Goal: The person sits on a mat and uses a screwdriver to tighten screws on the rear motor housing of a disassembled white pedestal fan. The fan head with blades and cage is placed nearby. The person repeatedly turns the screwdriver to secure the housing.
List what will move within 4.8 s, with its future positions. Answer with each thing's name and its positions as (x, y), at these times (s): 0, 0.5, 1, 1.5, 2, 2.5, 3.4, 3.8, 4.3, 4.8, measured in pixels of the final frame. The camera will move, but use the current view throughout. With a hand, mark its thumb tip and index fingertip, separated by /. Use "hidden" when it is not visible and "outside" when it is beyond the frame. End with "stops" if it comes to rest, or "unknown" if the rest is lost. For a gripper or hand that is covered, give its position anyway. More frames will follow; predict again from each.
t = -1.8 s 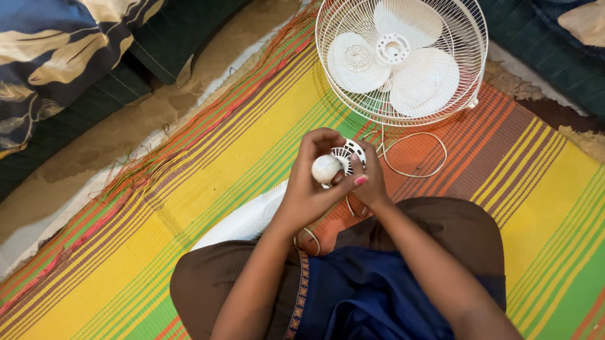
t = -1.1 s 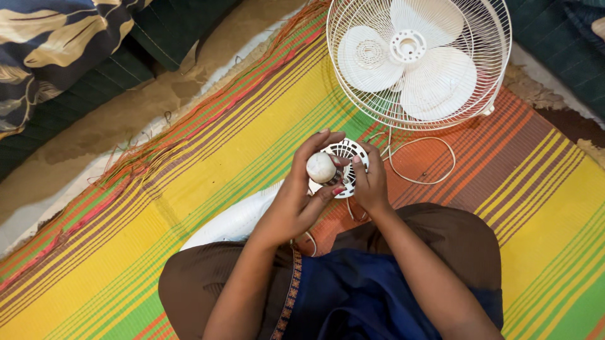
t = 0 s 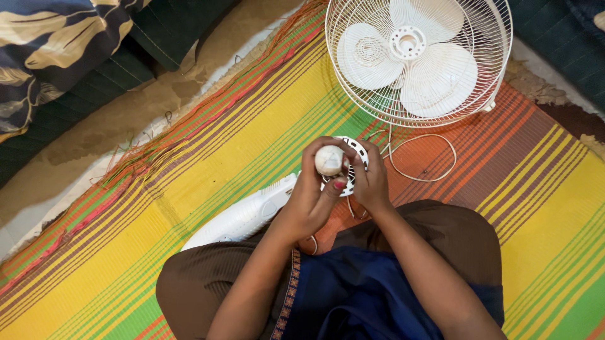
red and black screwdriver with white end cap: (334, 164) (330, 163) (310, 166) (287, 168) (285, 164) (282, 168) (283, 174) (284, 175) (286, 175) (299, 163)
left hand: (347, 178)/(335, 142) (331, 180)/(326, 139) (334, 171)/(308, 147) (297, 174)/(274, 148) (276, 169)/(263, 144) (271, 172)/(258, 146) (279, 177)/(273, 154) (281, 180)/(276, 157) (279, 183)/(280, 156) (301, 173)/(294, 140)
right hand: (356, 155)/(358, 142) (356, 154)/(358, 143) (355, 155)/(360, 142) (362, 160)/(358, 146) (344, 176)/(349, 159) (349, 170)/(348, 165) (354, 166)/(348, 160) stops

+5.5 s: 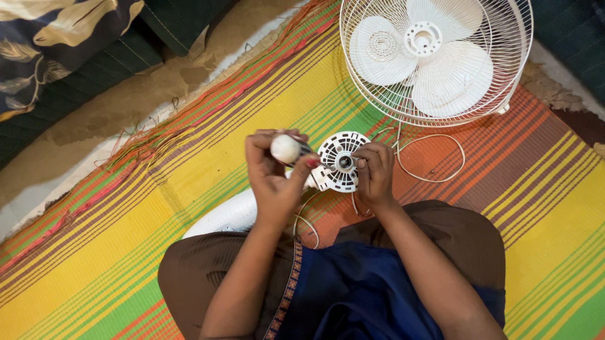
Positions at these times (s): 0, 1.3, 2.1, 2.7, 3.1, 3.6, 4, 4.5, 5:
red and black screwdriver with white end cap: (300, 155) (307, 167) (304, 165) (319, 173) (305, 177) (311, 166) (303, 173) (308, 168) (304, 179)
left hand: (315, 159)/(281, 145) (318, 178)/(306, 155) (311, 167)/(295, 150) (334, 186)/(314, 156) (336, 181)/(291, 159) (325, 171)/(313, 149) (328, 189)/(283, 147) (329, 176)/(307, 149) (335, 206)/(301, 163)

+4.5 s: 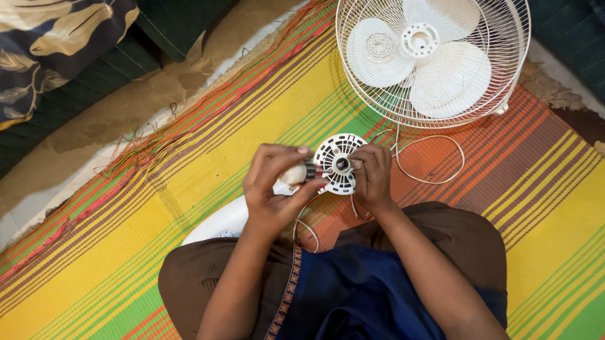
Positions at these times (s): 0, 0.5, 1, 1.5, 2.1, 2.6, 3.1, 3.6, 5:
red and black screwdriver with white end cap: (304, 172) (300, 183) (307, 171) (296, 175) (310, 166) (288, 168) (301, 171) (312, 170) (303, 175)
left hand: (326, 180)/(303, 153) (332, 210)/(297, 167) (313, 182)/(307, 150) (332, 189)/(272, 146) (309, 181)/(286, 127) (310, 165)/(282, 150) (314, 175)/(298, 158) (316, 185)/(309, 145) (301, 187)/(299, 164)

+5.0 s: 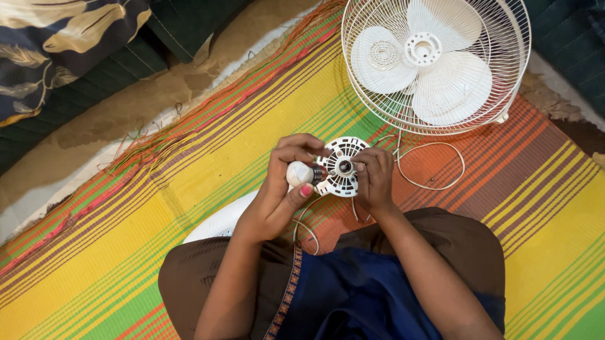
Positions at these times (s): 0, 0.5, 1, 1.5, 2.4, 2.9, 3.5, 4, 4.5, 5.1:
red and black screwdriver with white end cap: (310, 174) (310, 163) (301, 166) (307, 180) (317, 170) (308, 176) (320, 173) (313, 169) (308, 169) (318, 167)
left hand: (308, 186)/(306, 163) (314, 171)/(299, 126) (314, 171)/(283, 136) (337, 189)/(307, 164) (321, 183)/(306, 141) (342, 184)/(312, 156) (330, 193)/(320, 134) (329, 180)/(298, 140) (321, 180)/(300, 150) (330, 175)/(319, 146)

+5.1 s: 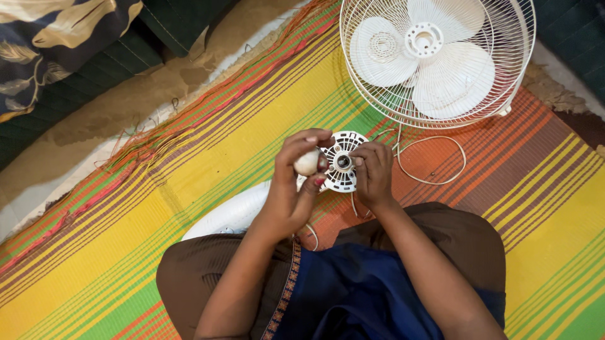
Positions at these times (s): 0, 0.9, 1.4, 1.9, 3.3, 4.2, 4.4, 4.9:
red and black screwdriver with white end cap: (314, 164) (289, 159) (297, 150) (303, 169) (305, 165) (296, 161) (304, 165) (304, 162)
left hand: (326, 172)/(315, 143) (293, 153)/(269, 138) (304, 155)/(272, 113) (312, 172)/(280, 135) (323, 178)/(301, 127) (316, 170)/(281, 133) (309, 180)/(291, 134) (310, 174)/(287, 130)

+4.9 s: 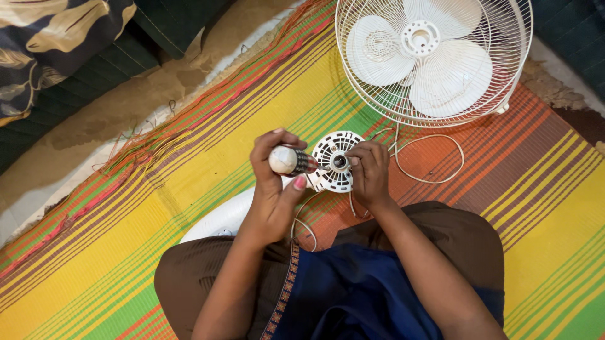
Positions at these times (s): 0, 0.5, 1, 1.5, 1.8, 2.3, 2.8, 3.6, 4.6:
red and black screwdriver with white end cap: (298, 162) (286, 167) (289, 165) (294, 167) (290, 170) (301, 171) (289, 166) (286, 170) (293, 171)
left hand: (304, 175)/(280, 131) (307, 163)/(278, 135) (301, 170)/(270, 134) (315, 174)/(286, 147) (312, 174)/(274, 142) (320, 180)/(302, 147) (307, 166)/(281, 144) (303, 173)/(276, 153) (308, 181)/(283, 155)

